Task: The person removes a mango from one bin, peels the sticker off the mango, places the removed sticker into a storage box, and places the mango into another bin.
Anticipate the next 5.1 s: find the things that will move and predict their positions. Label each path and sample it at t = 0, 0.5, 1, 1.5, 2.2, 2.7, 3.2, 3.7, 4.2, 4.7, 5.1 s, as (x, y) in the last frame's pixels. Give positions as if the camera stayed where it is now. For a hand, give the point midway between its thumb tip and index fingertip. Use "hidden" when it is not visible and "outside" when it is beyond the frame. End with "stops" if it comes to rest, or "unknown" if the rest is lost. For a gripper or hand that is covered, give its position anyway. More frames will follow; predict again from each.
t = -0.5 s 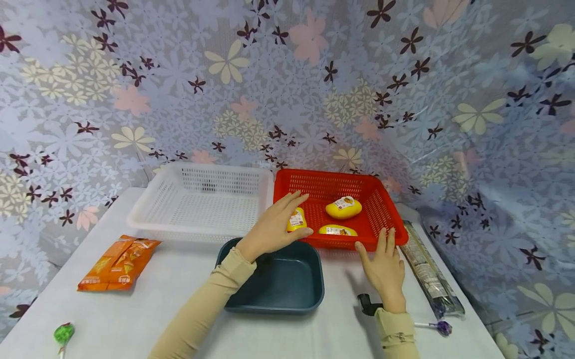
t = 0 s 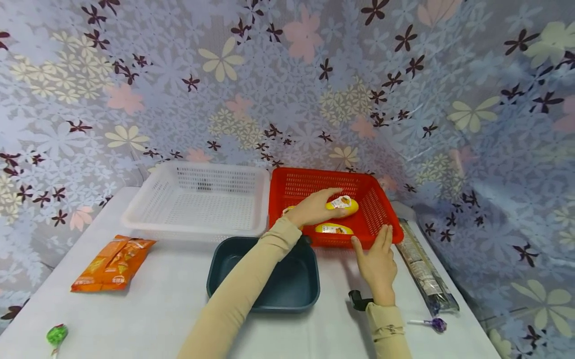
yellow mango: (334, 230) (334, 230) (334, 230) (334, 230) (348, 229) (351, 213) (361, 221) (332, 270) (297, 331) (274, 343) (272, 341)
white fruit sticker: (332, 229) (332, 229) (332, 229) (332, 229) (351, 229) (351, 211) (359, 221) (325, 275) (288, 340) (268, 350) (268, 346)
left hand: (350, 200) (352, 208) (349, 216) (345, 226) (359, 228) (359, 208) (368, 216) (339, 265) (304, 324) (285, 336) (282, 336)
right hand: (376, 229) (384, 230) (384, 230) (382, 231) (383, 230) (383, 231) (384, 233) (384, 230) (381, 238) (329, 269) (304, 324)

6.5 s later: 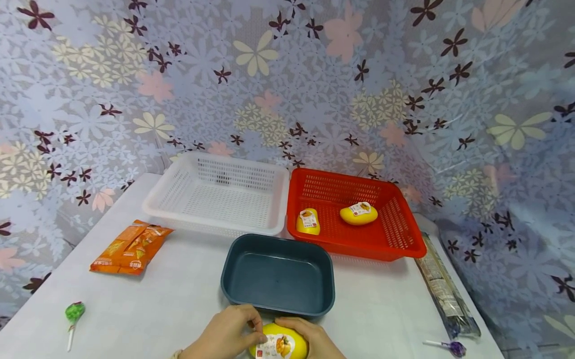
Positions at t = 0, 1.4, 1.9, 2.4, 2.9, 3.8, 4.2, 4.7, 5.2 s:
yellow mango: (279, 344) (277, 340) (278, 341) (274, 345) (266, 346) (276, 237) (259, 213) (235, 211) (236, 219)
white fruit sticker: (275, 347) (249, 270) stops
left hand: (273, 337) (254, 276) (259, 275) (265, 266) (210, 211) (175, 206) stops
right hand: (283, 336) (283, 334) (283, 335) (280, 338) (272, 340) (282, 237) (265, 212) (240, 210) (239, 214)

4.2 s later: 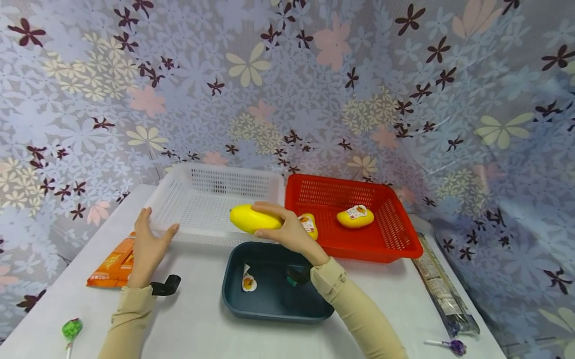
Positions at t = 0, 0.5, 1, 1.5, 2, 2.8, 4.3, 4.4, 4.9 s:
yellow mango: (256, 219) (232, 218) (233, 226) (240, 227) stops
yellow mango: (308, 226) (308, 226) (308, 226) (308, 226) (308, 226) (308, 226) (308, 226) (316, 228) (322, 223)
white fruit sticker: (306, 223) (306, 223) (306, 223) (306, 223) (306, 223) (306, 223) hidden hidden (322, 220)
left hand: (172, 217) (170, 217) (170, 217) (169, 217) (180, 212) (296, 206) (333, 221) (333, 226) (336, 219)
right hand: (262, 218) (237, 217) (236, 221) (251, 221) (321, 230) (408, 236) (408, 241) unknown

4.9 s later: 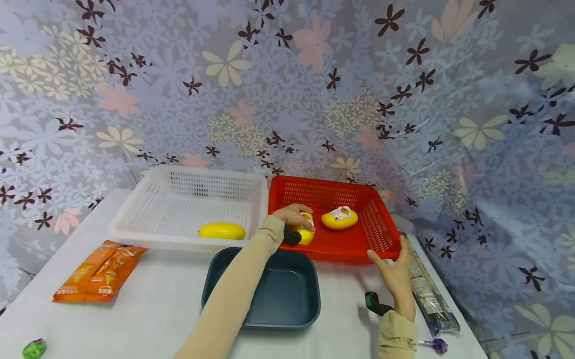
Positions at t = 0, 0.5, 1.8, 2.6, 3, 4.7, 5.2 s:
yellow mango: (304, 228) (304, 222) (298, 323) outside outside hidden outside
white fruit sticker: (306, 221) (306, 209) (300, 292) outside outside hidden (257, 356)
left hand: (321, 220) (322, 209) (319, 286) (298, 357) (294, 356) unknown

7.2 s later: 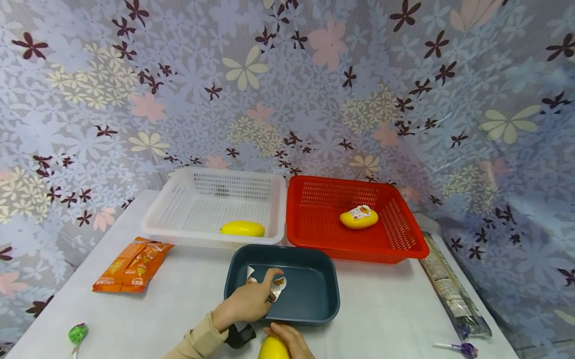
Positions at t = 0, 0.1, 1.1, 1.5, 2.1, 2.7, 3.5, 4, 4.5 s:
yellow mango: (274, 351) (274, 351) (272, 351) (268, 350) (260, 324) (275, 225) (249, 213) (238, 212) (240, 217)
left hand: (285, 286) (285, 284) (163, 218) (174, 218) stops
right hand: (277, 340) (276, 341) (269, 345) (265, 353) (258, 313) (279, 213) (258, 197) (256, 203) (255, 201)

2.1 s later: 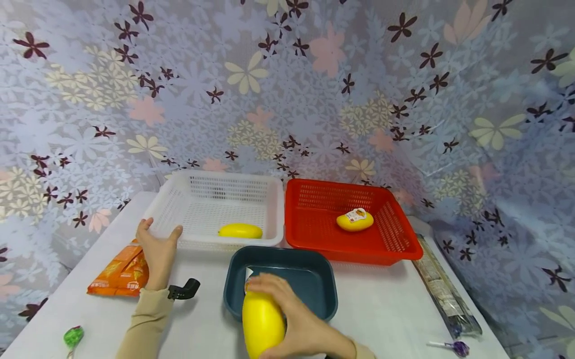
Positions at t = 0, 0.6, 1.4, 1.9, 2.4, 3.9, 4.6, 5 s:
yellow mango: (263, 323) (276, 226) (248, 215) (237, 214) (239, 219) (232, 211) stops
left hand: (174, 223) (175, 223) (175, 222) (175, 222) (176, 222) (176, 223) (201, 228) (249, 228)
right hand: (259, 312) (279, 215) (257, 199) (254, 205) (253, 203) (284, 208) (404, 232) (421, 238)

